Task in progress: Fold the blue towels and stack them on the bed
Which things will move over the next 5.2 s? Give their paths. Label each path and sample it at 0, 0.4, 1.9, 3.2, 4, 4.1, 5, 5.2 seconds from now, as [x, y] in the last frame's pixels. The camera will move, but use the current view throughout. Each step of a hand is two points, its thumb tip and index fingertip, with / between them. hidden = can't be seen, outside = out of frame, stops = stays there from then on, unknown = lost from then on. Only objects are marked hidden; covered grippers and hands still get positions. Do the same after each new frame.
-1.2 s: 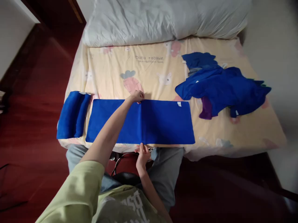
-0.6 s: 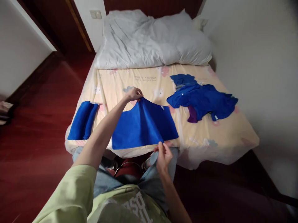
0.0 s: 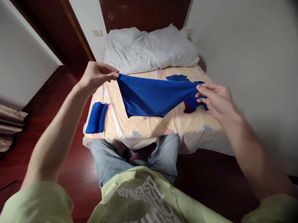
blue towel with white tag: [153, 94] [145, 112] [138, 116] [139, 124] [140, 124] [140, 124] [138, 118] [138, 119]
left hand: [120, 75]/[117, 72] [109, 95]/[107, 93] [124, 131]/[123, 131] [124, 107]/[126, 107] [123, 105]/[124, 106] [123, 106]/[124, 106] [122, 101]/[122, 100] [131, 105]/[130, 101]
right hand: [194, 85]/[197, 89] [180, 91]/[190, 94] [154, 127]/[156, 130] [147, 107]/[144, 105] [147, 104]/[146, 104] [147, 104]/[146, 104] unknown

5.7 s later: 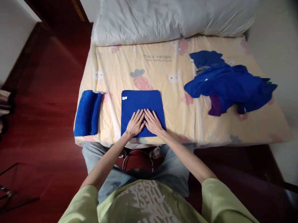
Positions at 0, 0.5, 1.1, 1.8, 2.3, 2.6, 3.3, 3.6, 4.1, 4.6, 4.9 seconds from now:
left hand: [144, 121]/[144, 111] [125, 142]/[132, 136] [125, 140]/[129, 135] [123, 137]/[128, 133] [123, 135]/[126, 132] [120, 134]/[122, 132] [118, 134]/[118, 132] [118, 131]/[119, 131] [118, 130]/[118, 130] [118, 129]/[120, 129] [119, 129]/[121, 129]
right hand: [146, 118]/[144, 109] [163, 138]/[158, 133] [163, 137]/[158, 134] [164, 135]/[157, 131] [165, 135]/[159, 131] [166, 136]/[161, 131] [165, 134]/[163, 131] [164, 130]/[162, 129] [163, 128]/[161, 128] stops

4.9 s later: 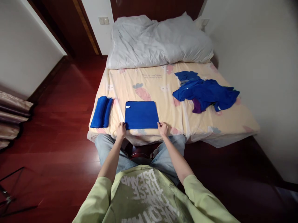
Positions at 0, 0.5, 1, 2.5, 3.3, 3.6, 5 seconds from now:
left hand: [125, 124]/[126, 125] [126, 126]/[129, 124] [128, 131]/[131, 125] [126, 120]/[126, 119] [126, 118]/[126, 121] [127, 119]/[126, 120] [126, 128]/[130, 123]
right hand: [158, 122]/[158, 124] [158, 126]/[155, 124] [158, 129]/[155, 124] [159, 119]/[159, 121] [158, 117]/[158, 119] [158, 117]/[158, 119] [159, 125]/[155, 122]

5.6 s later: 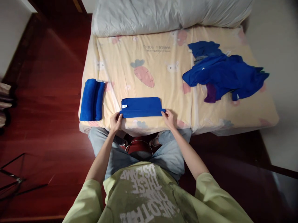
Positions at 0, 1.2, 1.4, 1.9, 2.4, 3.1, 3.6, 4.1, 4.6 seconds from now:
left hand: [122, 114]/[122, 113] [122, 115]/[120, 113] [122, 115]/[121, 112] [126, 119]/[127, 112] [123, 114]/[123, 110] [121, 106]/[121, 106] [122, 106]/[121, 105] [124, 111]/[127, 106] [121, 116]/[125, 114]
right hand: [162, 112]/[163, 113] [161, 111]/[162, 111] [161, 112]/[163, 108] [161, 117]/[156, 112] [162, 113]/[158, 109] [160, 103]/[161, 105] [160, 104]/[160, 102] [158, 110]/[156, 105] [158, 102]/[154, 103]

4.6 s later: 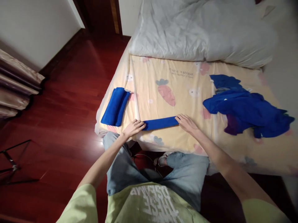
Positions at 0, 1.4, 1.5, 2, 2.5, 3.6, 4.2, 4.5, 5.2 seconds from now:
blue towel with white tag: [161, 123] [127, 109] [127, 109] [128, 109] [127, 109] [130, 108] stops
blue towel with white tag: hidden hidden hidden hidden hidden hidden hidden [268, 114] [253, 121]
left hand: [141, 126]/[145, 125] [124, 131]/[129, 125] [124, 132]/[129, 125] [124, 131]/[129, 126] [124, 131]/[128, 126] [170, 136]/[168, 136] [171, 132]/[169, 133] stops
right hand: [180, 121]/[175, 120] [133, 96]/[129, 96] [134, 98]/[130, 95] [129, 101]/[136, 96] [128, 101]/[132, 95] [197, 170]/[198, 176] [223, 148]/[219, 147] [245, 122]/[252, 117] [228, 143]/[219, 138]

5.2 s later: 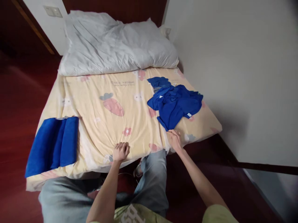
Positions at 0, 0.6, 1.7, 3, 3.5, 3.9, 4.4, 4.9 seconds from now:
blue towel with white tag: [177, 111] [155, 154] [129, 199] [93, 188] [87, 211] [105, 185] [112, 178] [130, 144]
left hand: [127, 145]/[127, 147] [127, 174]/[135, 167] outside unknown
right hand: [171, 134]/[165, 133] [134, 185]/[125, 185] [118, 207]/[106, 210] [172, 168]/[168, 164] [187, 150]/[182, 145] [200, 136]/[201, 134] [204, 133]/[203, 130] [212, 130]/[214, 129]

